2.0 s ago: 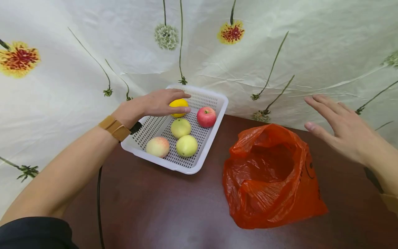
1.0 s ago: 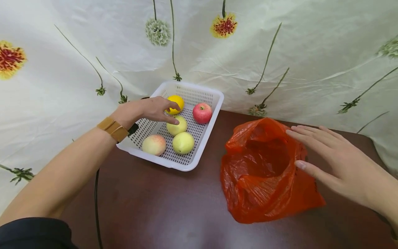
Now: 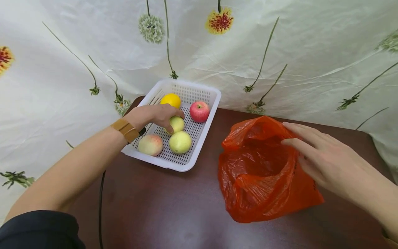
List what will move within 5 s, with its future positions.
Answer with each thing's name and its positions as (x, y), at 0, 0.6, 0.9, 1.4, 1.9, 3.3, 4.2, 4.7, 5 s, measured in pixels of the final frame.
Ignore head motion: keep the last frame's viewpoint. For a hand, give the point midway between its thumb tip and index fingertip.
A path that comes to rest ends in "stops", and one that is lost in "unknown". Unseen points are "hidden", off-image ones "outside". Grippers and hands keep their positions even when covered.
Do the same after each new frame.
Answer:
pale yellow-green pear: (175, 124) (176, 125) (175, 125) (174, 122) (176, 118) (186, 134) (199, 154) (206, 165) (209, 170)
left hand: (171, 126) (172, 128) (171, 127) (171, 122) (173, 117) (184, 134) (196, 155) (203, 167) (207, 173)
right hand: (280, 150) (285, 150) (286, 150) (283, 151) (284, 153) (288, 156) stops

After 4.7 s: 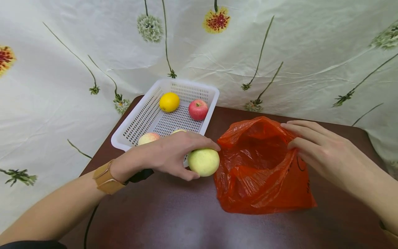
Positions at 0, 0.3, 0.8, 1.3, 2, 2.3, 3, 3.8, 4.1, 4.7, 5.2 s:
pale yellow-green pear: (204, 161) (208, 166) (213, 172) (220, 173) (235, 176) (242, 175) (253, 169) (263, 165) (267, 162) (272, 158) (273, 159)
left hand: (201, 163) (205, 169) (209, 174) (216, 174) (230, 174) (236, 174) (247, 168) (257, 164) (265, 158) (268, 158) (269, 160)

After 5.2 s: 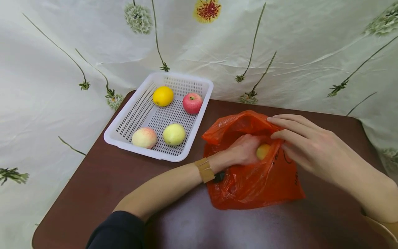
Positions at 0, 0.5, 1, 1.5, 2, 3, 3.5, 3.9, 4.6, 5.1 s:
left hand: (263, 153) (264, 151) (265, 151) (258, 148) (254, 152) (238, 163) (231, 164) (217, 165) (184, 156) (168, 139)

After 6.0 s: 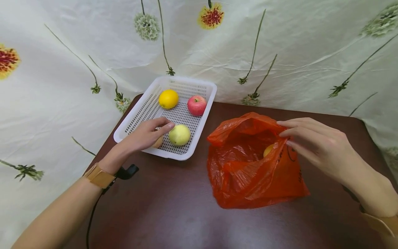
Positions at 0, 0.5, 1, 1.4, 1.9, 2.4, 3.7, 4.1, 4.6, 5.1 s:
left hand: (166, 126) (166, 121) (169, 110) (173, 106) (182, 100) (185, 99) (192, 105) (192, 105) (189, 105) (186, 103)

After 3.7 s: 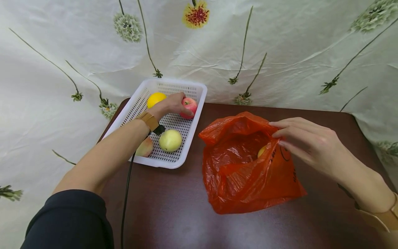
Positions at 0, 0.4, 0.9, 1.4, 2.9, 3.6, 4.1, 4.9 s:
red apple: (188, 108) (188, 108) (186, 108) (182, 106) (163, 111) (158, 121) (154, 131) (157, 151)
left hand: (182, 108) (182, 108) (179, 108) (175, 106) (158, 111) (153, 120) (148, 130) (150, 148)

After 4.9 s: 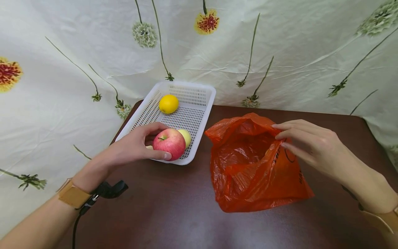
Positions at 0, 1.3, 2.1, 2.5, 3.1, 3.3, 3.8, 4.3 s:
red apple: (169, 145) (184, 180) (202, 191) (210, 189) (223, 181) (226, 180) (230, 175) (235, 173)
left hand: (163, 144) (177, 178) (197, 190) (204, 187) (217, 180) (220, 178) (224, 174) (228, 170)

